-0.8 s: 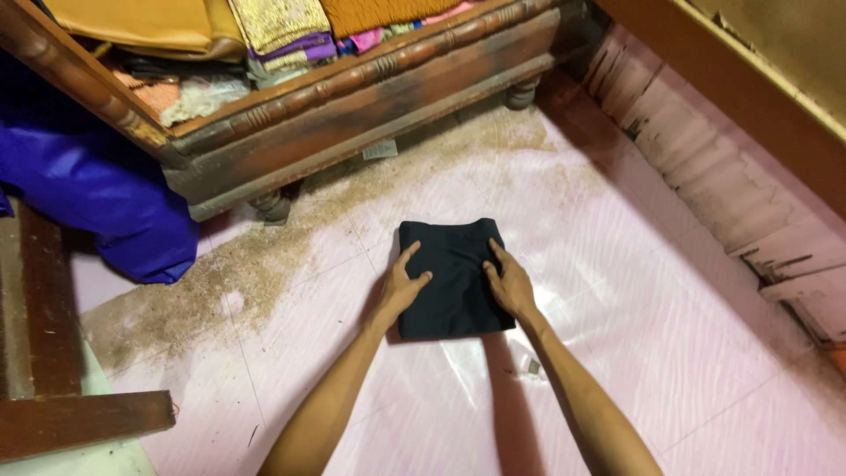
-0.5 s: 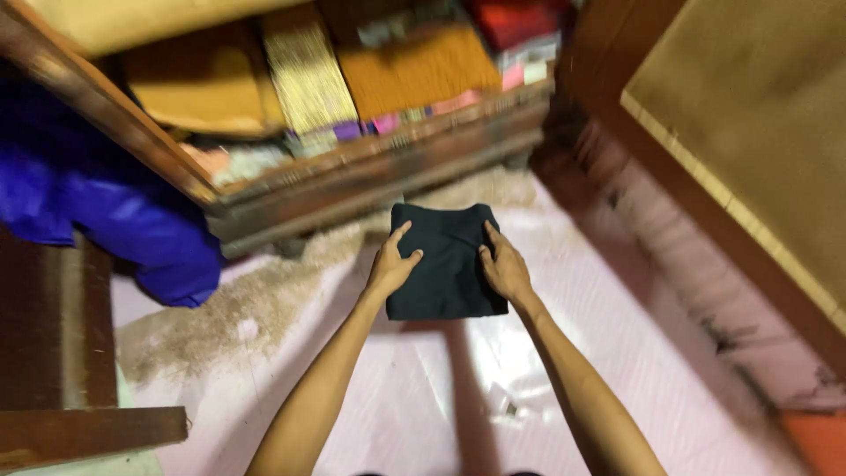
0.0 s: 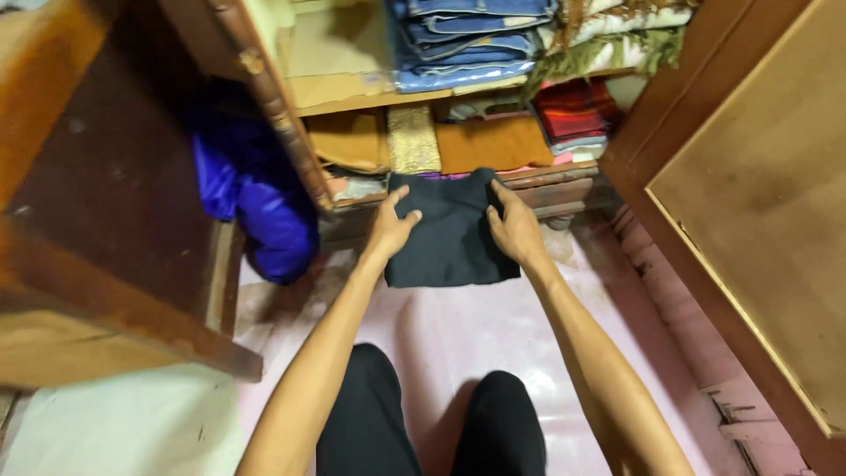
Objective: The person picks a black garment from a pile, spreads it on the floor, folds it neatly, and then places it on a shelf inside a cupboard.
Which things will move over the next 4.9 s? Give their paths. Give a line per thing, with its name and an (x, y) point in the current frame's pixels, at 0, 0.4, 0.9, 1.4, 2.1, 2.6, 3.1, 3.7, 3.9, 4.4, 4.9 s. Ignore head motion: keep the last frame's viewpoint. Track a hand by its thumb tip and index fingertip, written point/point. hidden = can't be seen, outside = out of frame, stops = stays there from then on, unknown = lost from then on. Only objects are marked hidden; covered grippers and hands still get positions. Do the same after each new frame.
folded black garment: (449, 230) (380, 146) (356, 84) (335, 46) (330, 52) stops
left hand: (418, 211)/(407, 186) (336, 139)/(323, 97) (327, 69)/(313, 33) (313, 58)/(292, 17) (322, 52)/(312, 39) (319, 39)/(310, 26) (324, 44)/(313, 32) (325, 44)/(316, 32) (325, 43)/(317, 30) (354, 106)/(343, 76) (456, 192)/(457, 175)
right hand: (491, 209)/(491, 180) (428, 120)/(422, 77) (388, 75)/(381, 24) (366, 60)/(359, 33) (345, 44)/(353, 27) (349, 42)/(357, 24) (349, 47)/(357, 28) (351, 50)/(358, 29) (352, 50)/(360, 29) (384, 124)/(379, 92) (514, 212)/(523, 182)

